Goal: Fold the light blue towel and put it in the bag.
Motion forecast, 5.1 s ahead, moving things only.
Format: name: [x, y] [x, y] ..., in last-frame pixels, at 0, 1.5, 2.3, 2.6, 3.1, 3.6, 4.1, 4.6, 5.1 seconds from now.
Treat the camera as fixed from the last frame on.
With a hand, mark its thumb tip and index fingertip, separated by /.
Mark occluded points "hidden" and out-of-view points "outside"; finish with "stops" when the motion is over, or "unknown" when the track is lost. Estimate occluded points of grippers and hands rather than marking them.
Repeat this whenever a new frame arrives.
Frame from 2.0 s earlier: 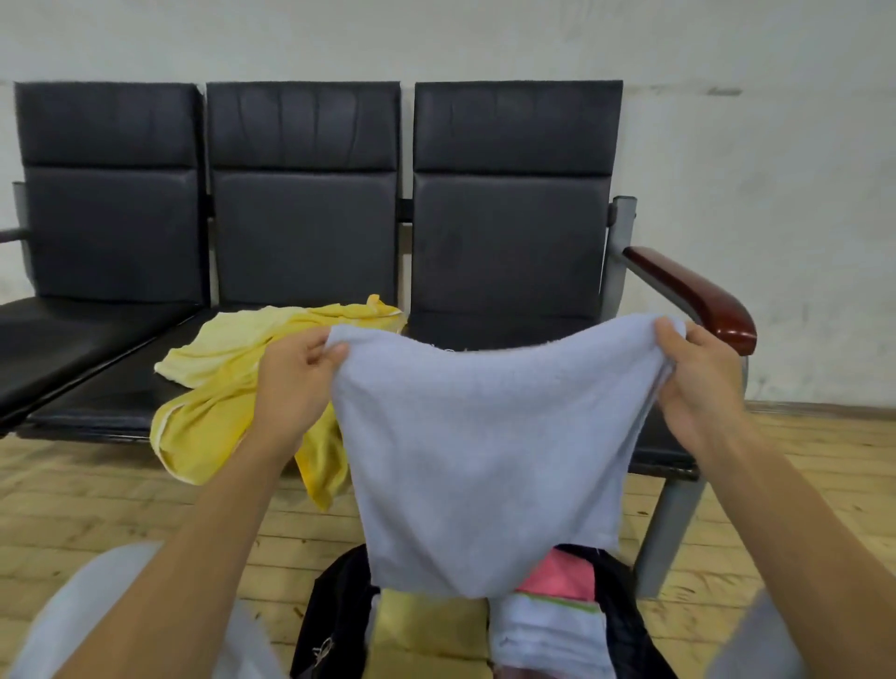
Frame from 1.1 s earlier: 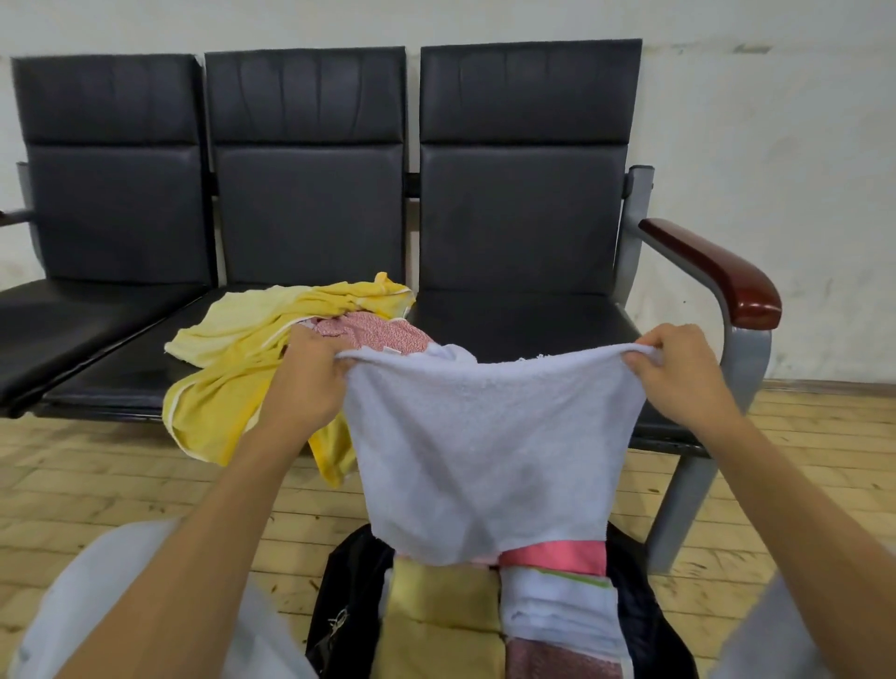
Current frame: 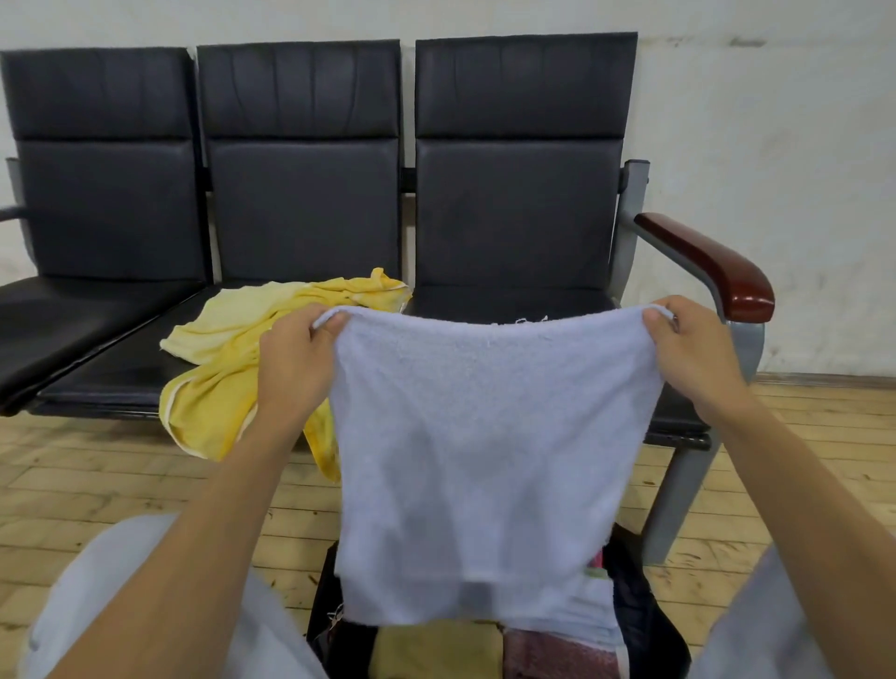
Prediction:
light blue towel: [487, 459] [501, 447] [505, 462] [498, 444] [478, 451] [505, 445] [529, 379] [528, 363] [535, 397]
left hand: [329, 312]/[341, 338] [357, 329]/[355, 330] [370, 367]/[370, 352] [349, 338]/[349, 324] [333, 312]/[336, 312] [368, 334]/[366, 338] [414, 271]/[412, 280] [432, 261]/[431, 267] [453, 405]/[464, 393]
right hand: [650, 304]/[640, 309] [630, 337]/[623, 321] [651, 337]/[631, 322] [656, 329]/[646, 310] [621, 351]/[617, 340] [653, 325]/[658, 328] [663, 269]/[665, 269] [623, 261]/[618, 266] [617, 394]/[609, 394]

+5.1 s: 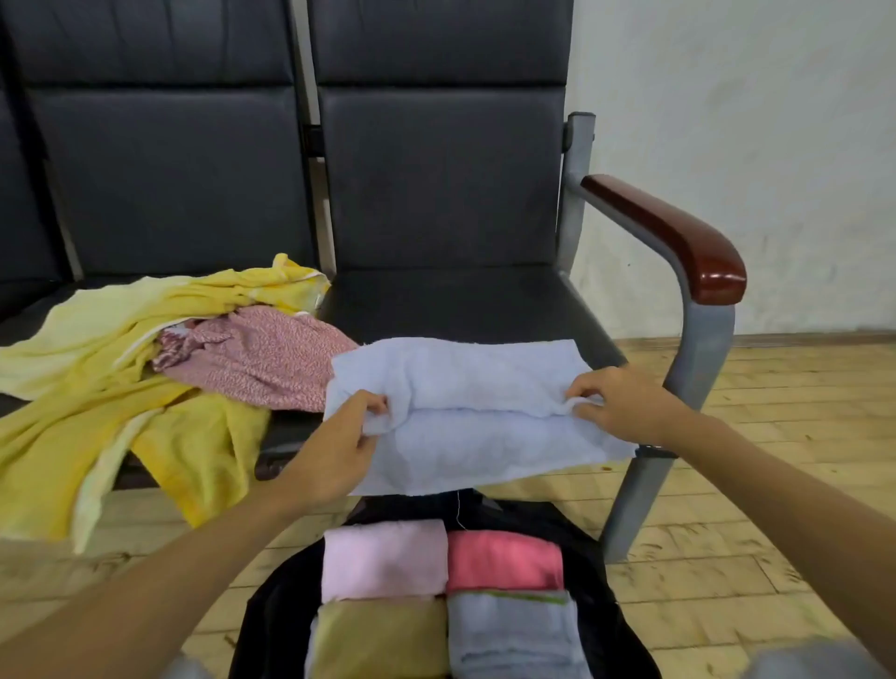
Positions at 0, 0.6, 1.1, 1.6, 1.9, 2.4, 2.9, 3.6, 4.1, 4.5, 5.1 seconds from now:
light blue towel: [476, 413] [455, 376] [465, 395] [463, 396] [467, 399] [471, 413] [552, 415] [542, 418] [461, 406] [442, 485] [430, 488]
left hand: [373, 433]/[386, 417] [360, 365]/[379, 364] [335, 402]/[348, 400] [342, 396]/[312, 422] [339, 392]/[335, 389] [338, 383]/[344, 388] [531, 329]/[540, 346] [457, 418]/[449, 392] [410, 393]/[434, 411] [383, 463]/[394, 455] [355, 454]/[371, 437]
right hand: [573, 401]/[564, 400] [554, 353]/[546, 352] [610, 372]/[600, 378] [581, 384]/[595, 389] [558, 381]/[589, 382] [579, 381]/[577, 386] [597, 391]/[595, 392] [562, 377]/[569, 372] [469, 327]/[469, 339] [492, 404]/[479, 433] [497, 452]/[474, 429]

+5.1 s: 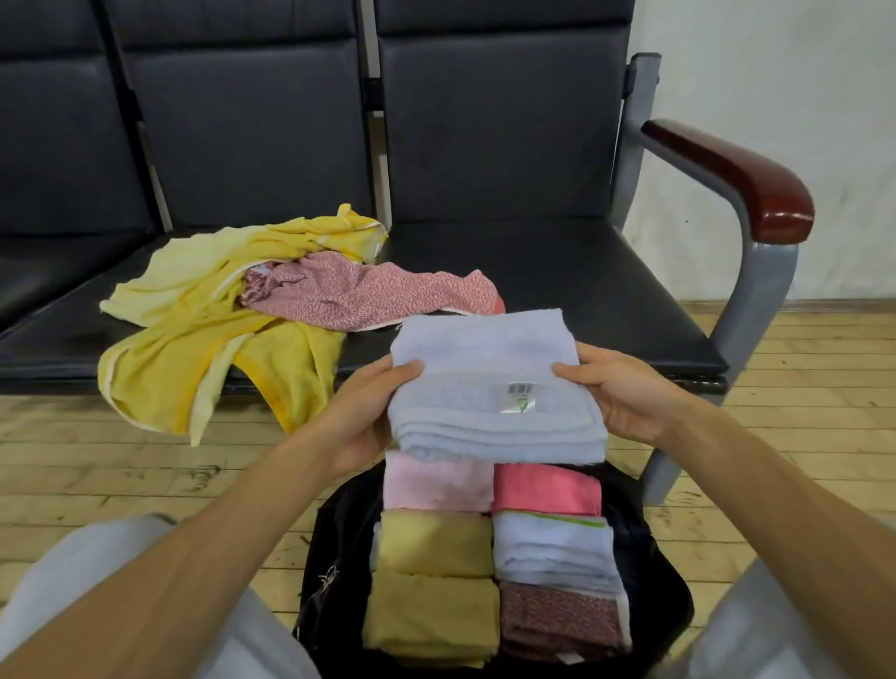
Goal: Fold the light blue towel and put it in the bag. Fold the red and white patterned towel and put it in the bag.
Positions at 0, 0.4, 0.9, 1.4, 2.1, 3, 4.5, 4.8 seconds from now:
light blue towel: [494, 386] [497, 389] [495, 405] [474, 444] [434, 538] stops
red and white patterned towel: [361, 293] [361, 293] [361, 293] [361, 293] [361, 293] [361, 293] [463, 306] [487, 322]
left hand: [426, 363]/[438, 352] [401, 379]/[417, 373] [446, 409]/[449, 391] [431, 438]/[432, 431] [398, 540]/[388, 514] [361, 408]/[369, 403] [415, 300]/[424, 303] [472, 292]/[472, 300]
right hand: [550, 369]/[529, 352] [583, 347]/[544, 353] [541, 423]/[530, 398] [505, 436]/[509, 429] [478, 550]/[484, 522] [432, 398]/[425, 402] [537, 256]/[517, 266] [511, 299]/[502, 308]

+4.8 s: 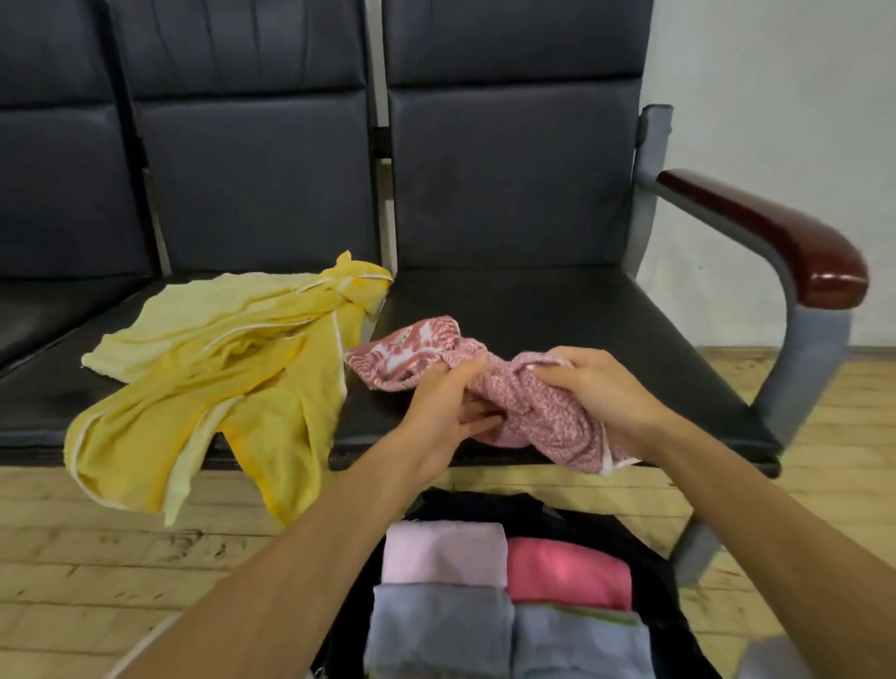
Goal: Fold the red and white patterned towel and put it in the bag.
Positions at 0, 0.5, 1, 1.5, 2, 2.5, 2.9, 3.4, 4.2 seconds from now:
red and white patterned towel: [504, 395] [477, 439] [456, 438] [510, 464] [489, 472] [483, 467] [467, 473] [474, 506] [475, 531]
left hand: [487, 360]/[486, 366] [427, 363]/[423, 350] [421, 362]/[420, 346] [469, 480]/[448, 393] [381, 416]/[394, 398] [418, 385]/[416, 391] [417, 450]/[423, 406] [390, 403]/[398, 416] [428, 436]/[425, 426]
right hand: [532, 370]/[521, 379] [539, 412]/[546, 413] [512, 400]/[519, 405] [569, 432]/[580, 431] [566, 424]/[565, 411] [544, 470]/[545, 468] [513, 446]/[519, 467] [547, 440]/[541, 457] [561, 456]/[549, 457]

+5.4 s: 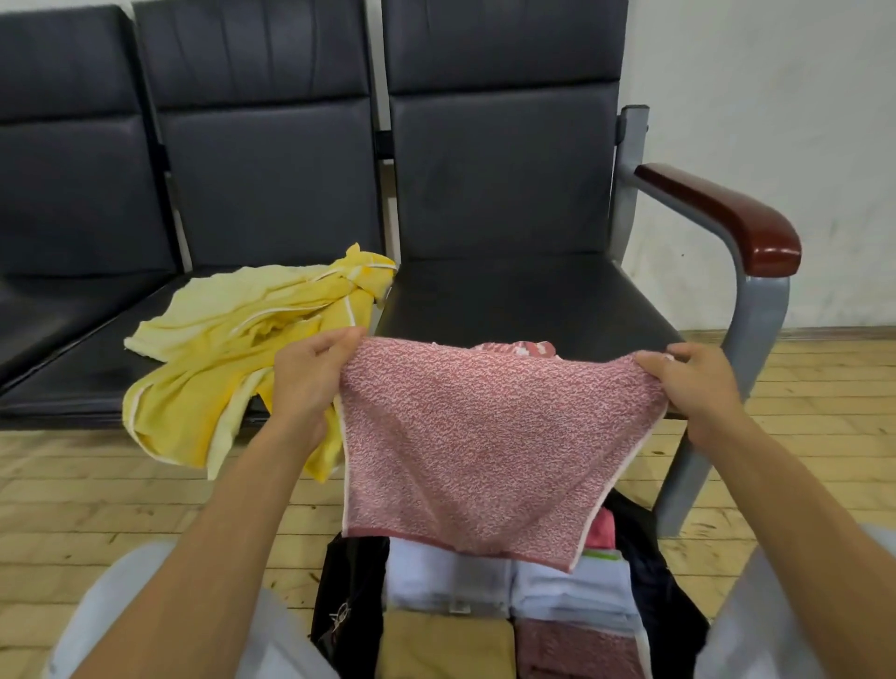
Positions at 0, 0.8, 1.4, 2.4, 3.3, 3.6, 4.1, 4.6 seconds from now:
red and white patterned towel: [490, 445] [486, 436] [482, 451] [494, 411] [477, 425] [481, 429] [500, 402] [503, 361]
left hand: [359, 331]/[359, 326] [344, 331]/[346, 329] [403, 354]/[409, 365] [342, 310]/[351, 317] [330, 312]/[333, 311] [332, 312]/[333, 313] [351, 291]/[357, 301] [383, 245]/[391, 253]
right hand: [636, 347]/[646, 348] [636, 350]/[628, 351] [572, 398]/[562, 405] [676, 315]/[660, 316] [626, 342]/[629, 328] [631, 338]/[637, 332] [653, 292]/[643, 295] [610, 243]/[604, 251]

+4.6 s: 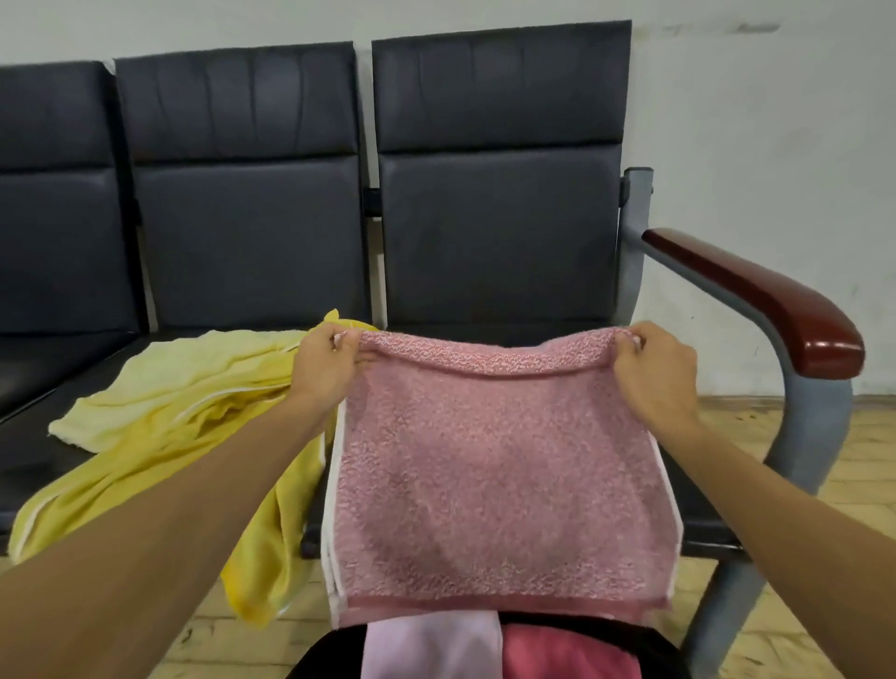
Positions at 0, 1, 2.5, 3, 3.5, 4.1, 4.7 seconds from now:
red and white patterned towel: [497, 476] [489, 475] [558, 489] [580, 493] [542, 542] [524, 553] [533, 547]
left hand: [353, 327]/[362, 338] [347, 490]/[357, 471] [557, 401]/[537, 398] [553, 448]/[575, 441] [477, 525]/[482, 529] [463, 538]/[471, 530] [429, 541]/[464, 498]
right hand: [627, 331]/[619, 337] [642, 459]/[636, 457] [625, 469]/[625, 479] [634, 426]/[610, 476] [560, 498]/[558, 510] [573, 514]/[549, 503] [626, 527]/[576, 511]

